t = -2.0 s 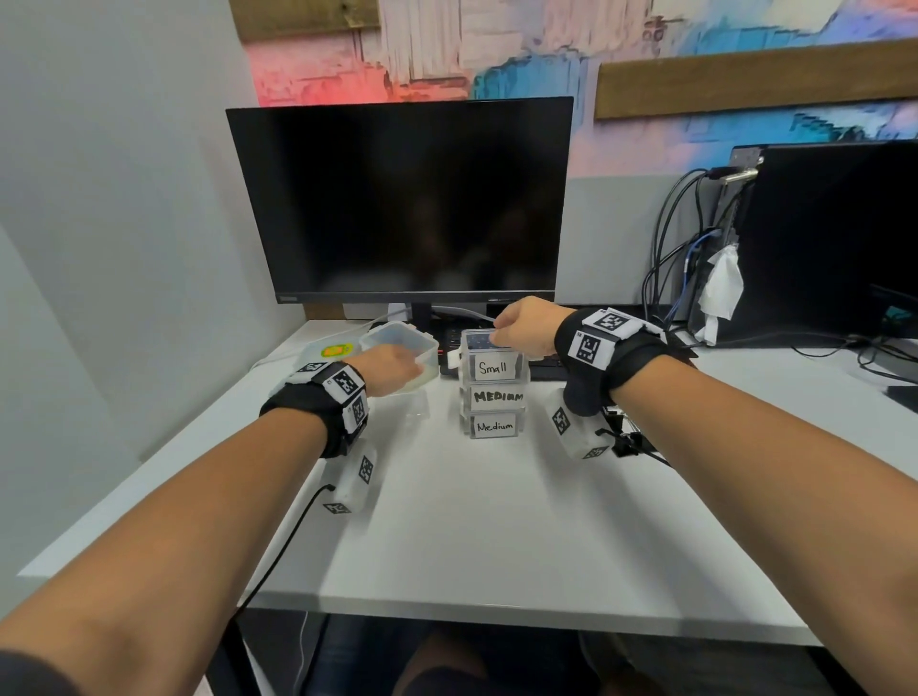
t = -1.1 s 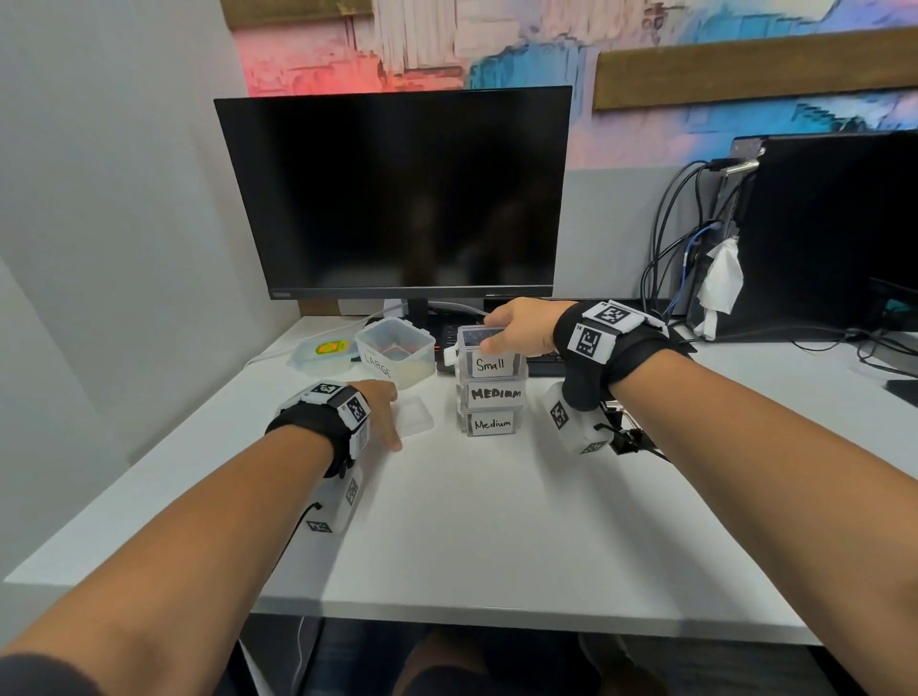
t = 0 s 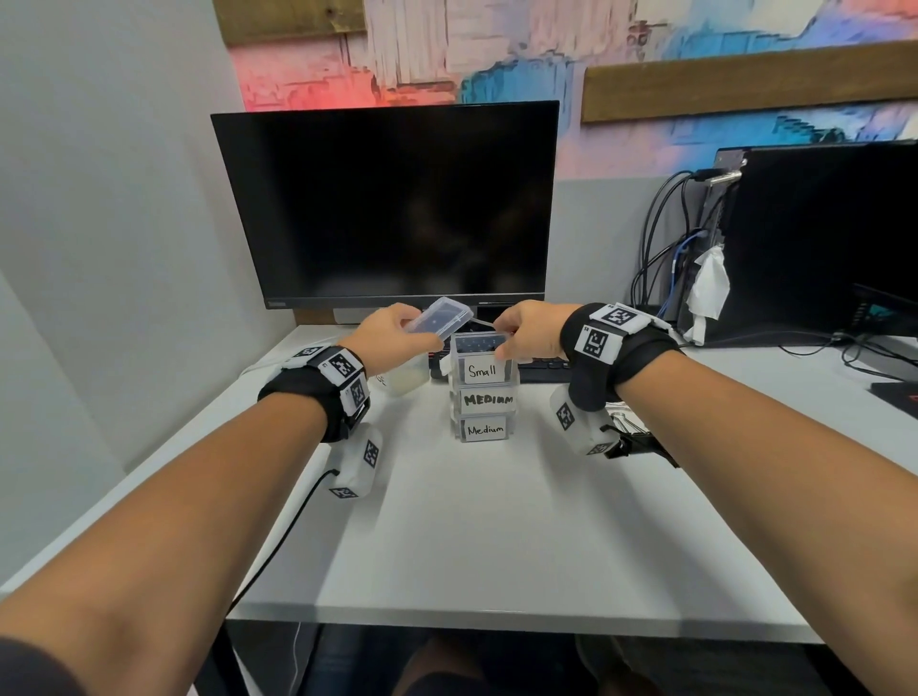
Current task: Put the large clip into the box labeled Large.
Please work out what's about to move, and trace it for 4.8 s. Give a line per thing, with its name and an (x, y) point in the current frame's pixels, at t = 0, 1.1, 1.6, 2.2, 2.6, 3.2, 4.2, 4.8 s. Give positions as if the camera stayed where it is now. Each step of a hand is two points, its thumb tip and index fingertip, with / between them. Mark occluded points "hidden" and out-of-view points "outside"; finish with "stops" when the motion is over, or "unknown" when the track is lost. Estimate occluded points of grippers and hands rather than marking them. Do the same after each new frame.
small clear plastic lid: (439, 317) (482, 333) stops
left hand: (442, 342)/(428, 329) (479, 357)/(470, 323) (472, 369)/(467, 331) (473, 345)/(469, 331) (482, 346)/(473, 323) (485, 347)/(467, 323) (471, 337)/(452, 355) (464, 341)/(448, 337)
right hand: (493, 353)/(497, 328) (497, 351)/(496, 320) (499, 354)/(493, 327) (501, 340)/(492, 336) (508, 342)/(521, 340) (515, 344)/(517, 330) (491, 342)/(490, 339) (496, 342)/(490, 336)

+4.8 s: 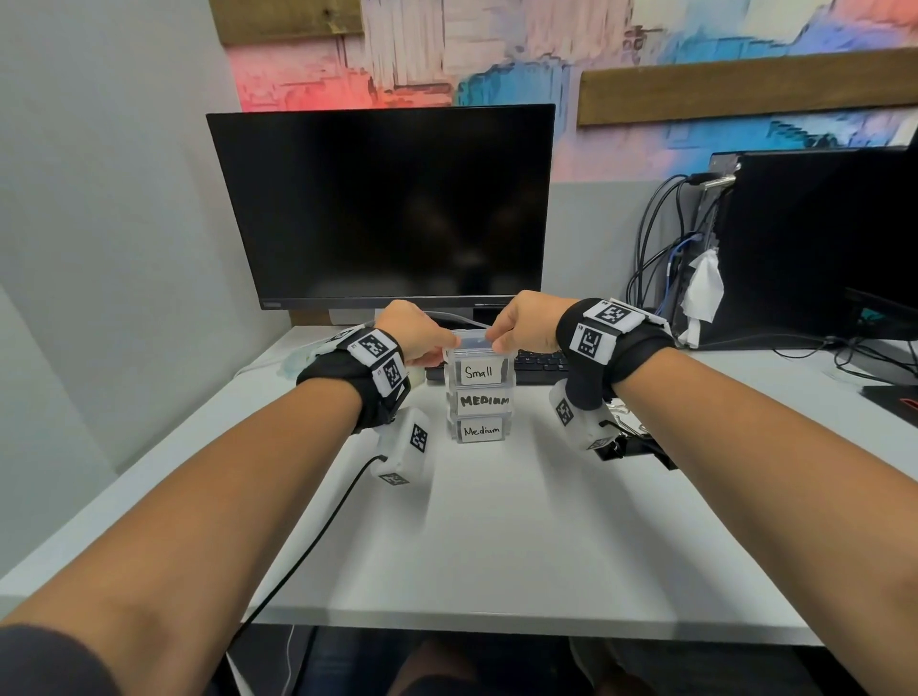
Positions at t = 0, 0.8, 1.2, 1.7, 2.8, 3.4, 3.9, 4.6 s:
stack of three clear boxes labeled Small and Medium: (480, 393) (461, 394) (384, 403) (306, 402) (272, 386) stops
small clear plastic lid: (476, 339) (458, 340) (379, 340) (300, 344) (270, 335) (265, 337) stops
clear box labeled LARGE: (403, 383) (403, 383) (403, 383) (403, 383) (387, 381) (426, 402) (474, 416) (514, 411)
left hand: (459, 343)/(444, 338) (460, 347)/(442, 330) (382, 357)/(365, 345) (303, 357)/(286, 337) (253, 338)/(244, 331) (347, 334)/(355, 327) (447, 410)/(441, 397) (497, 414)/(482, 413)
right hand: (491, 344)/(485, 338) (473, 343)/(468, 338) (395, 353)/(393, 334) (325, 347)/(321, 339) (400, 378)/(408, 368) (447, 395)/(459, 385) (506, 406)/(511, 393) (595, 439)/(611, 424)

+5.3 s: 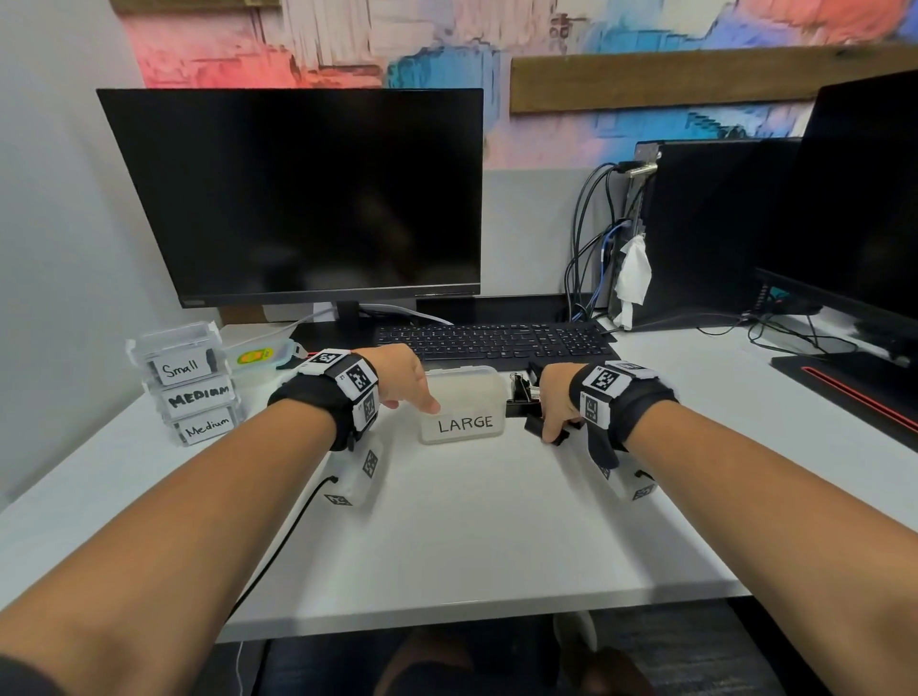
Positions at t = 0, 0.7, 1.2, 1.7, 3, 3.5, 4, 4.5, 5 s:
large black binder clip: (545, 428) (548, 416) (483, 371) (458, 415) hidden hidden hidden hidden hidden
large black binder clip: hidden hidden hidden hidden (523, 421) (522, 398) (470, 382) (487, 398) (477, 395)
left hand: (441, 413)/(423, 408) (439, 411)/(425, 408) (440, 417)/(432, 379) (449, 418)/(431, 376) (441, 418)/(428, 374) (439, 427)/(431, 379) (443, 426)/(427, 377) (452, 422)/(438, 374) (446, 427)/(442, 374)
right hand: (543, 442)/(559, 425) (558, 423)/(548, 412) (468, 368)/(475, 359) (458, 408)/(468, 398) (542, 425)/(533, 413) (545, 404)/(539, 397) (480, 392)/(479, 380) (494, 390)/(481, 394) (494, 381)/(478, 383)

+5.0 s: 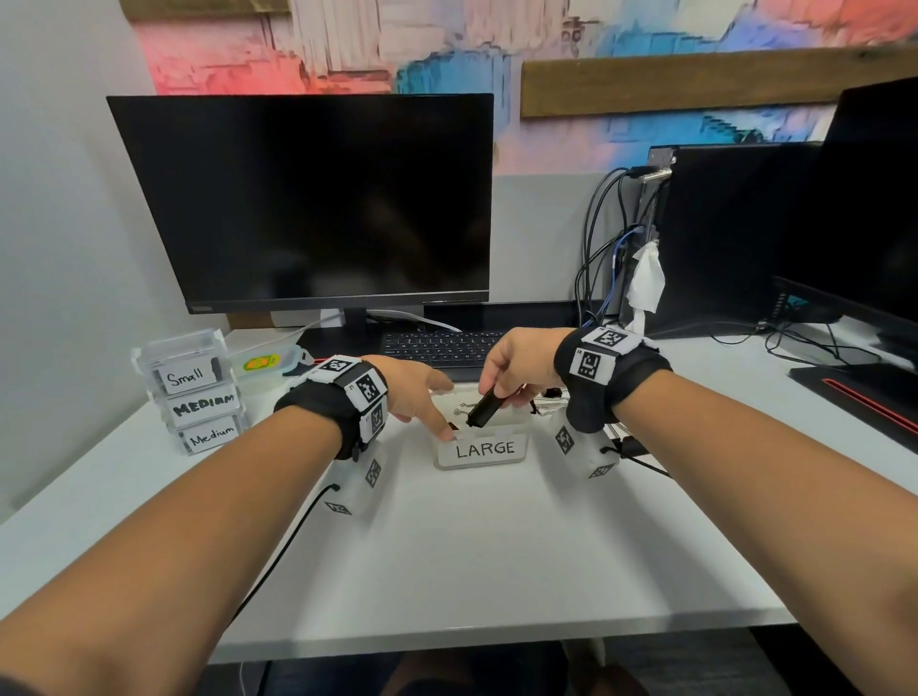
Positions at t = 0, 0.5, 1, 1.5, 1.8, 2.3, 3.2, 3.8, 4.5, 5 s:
clear box labeled LARGE: (482, 433) (481, 433) (493, 430) (484, 414) (476, 406) (475, 405) (485, 416) (487, 419) (523, 414) (544, 401)
large black binder clip: (485, 409) (505, 416) (510, 405) (510, 405) (510, 405) (510, 405) (510, 405) (510, 405) (510, 405) hidden
large black binder clip: hidden hidden hidden (534, 407) (529, 406) (537, 418) (474, 373) (475, 412) hidden hidden
left hand: (453, 440)/(450, 384) (447, 444)/(450, 386) (459, 440)/(452, 387) (461, 420)/(446, 379) (456, 414)/(442, 374) (453, 414)/(440, 374) (451, 422)/(447, 382) (455, 424)/(451, 381) (488, 400)/(505, 378) (590, 438)/(576, 429)
right hand: (502, 393)/(487, 395) (502, 399)/(488, 407) (516, 383)/(501, 390) (541, 391)/(529, 386) (531, 404)/(523, 406) (553, 427)/(536, 424) (476, 384)/(458, 369) (476, 398)/(459, 388) (613, 406)/(610, 404) (668, 463)/(656, 449)

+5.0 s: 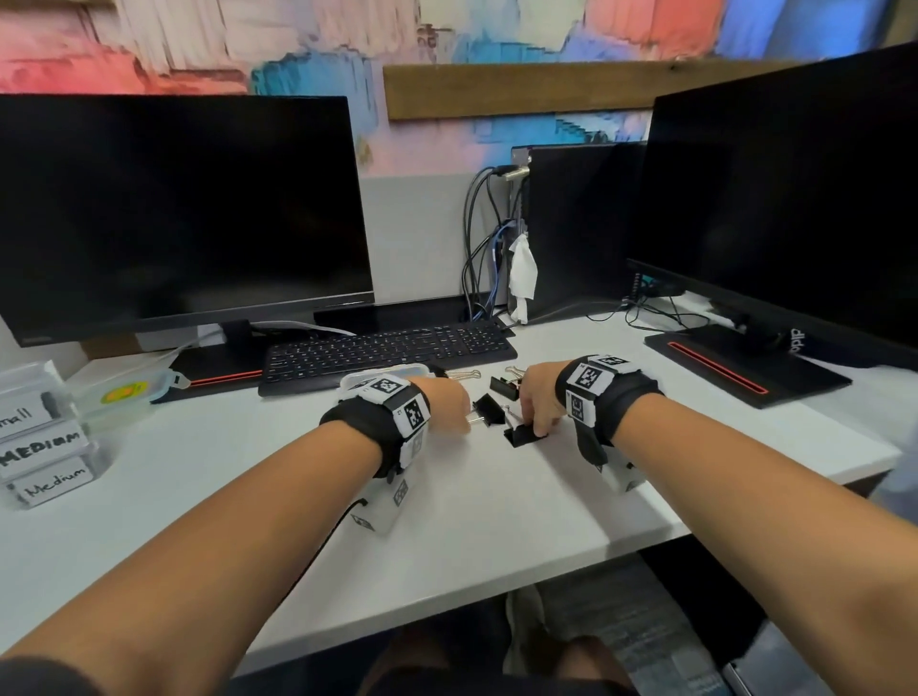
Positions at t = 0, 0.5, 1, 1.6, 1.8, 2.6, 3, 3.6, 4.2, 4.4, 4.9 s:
large black binder clip: (489, 410) (482, 423) (439, 380) (392, 391) (392, 391) hidden hidden hidden hidden hidden hidden
large black binder clip: (522, 433) (521, 436) (512, 416) (404, 368) (394, 376) (372, 389) (361, 392) (361, 392) (361, 392) (361, 392) hidden
large black binder clip: (440, 375) (440, 375) (440, 375) (440, 375) (440, 375) (440, 375) (440, 375) (442, 384) (444, 394) (447, 381) (410, 344)
left hand: (467, 420)/(458, 415) (458, 447)/(450, 440) (438, 373)/(430, 384) (353, 386)/(360, 392) (357, 390)/(364, 401) (374, 407)/(374, 385) (373, 409)/(360, 380) (368, 412)/(356, 364) (369, 411)/(358, 365) (370, 413)/(357, 366) (371, 407)/(361, 392)
right hand: (539, 433)/(531, 423) (541, 435)/(535, 421) (532, 421)/(539, 412) (413, 374)/(424, 365) (404, 383)/(417, 370) (383, 383)/(399, 381) (435, 363)/(436, 362) (434, 397)/(445, 384) (460, 396)/(452, 386) (456, 371)/(449, 361) (423, 318)/(427, 328)

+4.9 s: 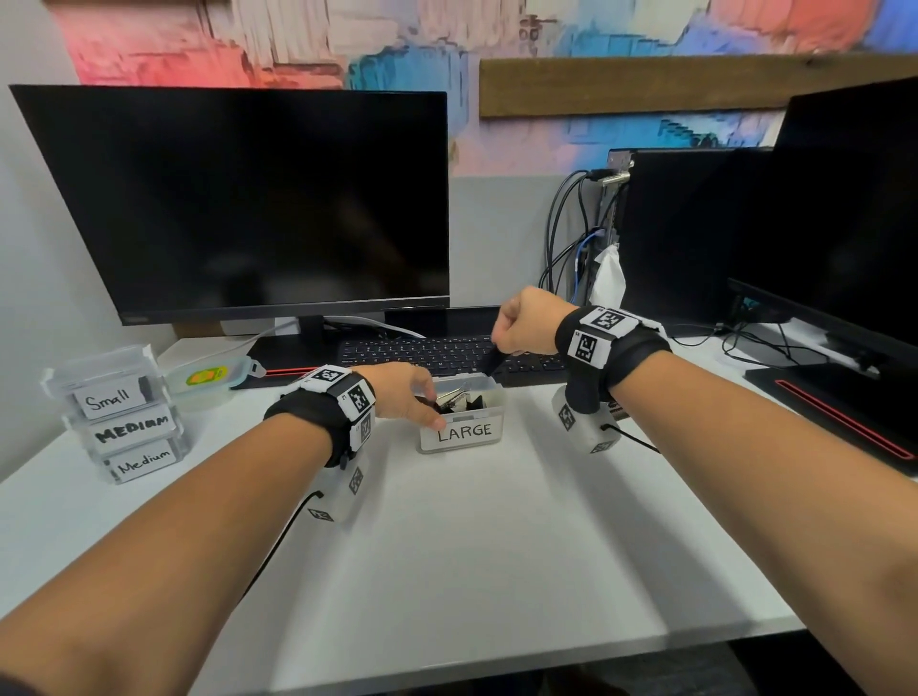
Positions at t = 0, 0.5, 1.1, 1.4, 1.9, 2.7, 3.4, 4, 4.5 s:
large black binder clip: (491, 360) (465, 382) (481, 390) (482, 396) (487, 401) (495, 402) (496, 398) hidden hidden
left hand: (444, 423)/(433, 404) (439, 393)/(460, 371) (442, 391)/(446, 400) (449, 403)/(452, 403) (449, 401)/(453, 409) (460, 401)/(471, 405) (492, 416)/(483, 384) (548, 401)/(555, 366) (586, 424)/(587, 409)
right hand: (508, 334)/(510, 344) (480, 367)/(470, 365) (484, 378)/(469, 381) (490, 382)/(475, 384) (489, 386)/(491, 383) (501, 397)/(501, 391) (590, 392)/(590, 392) unknown

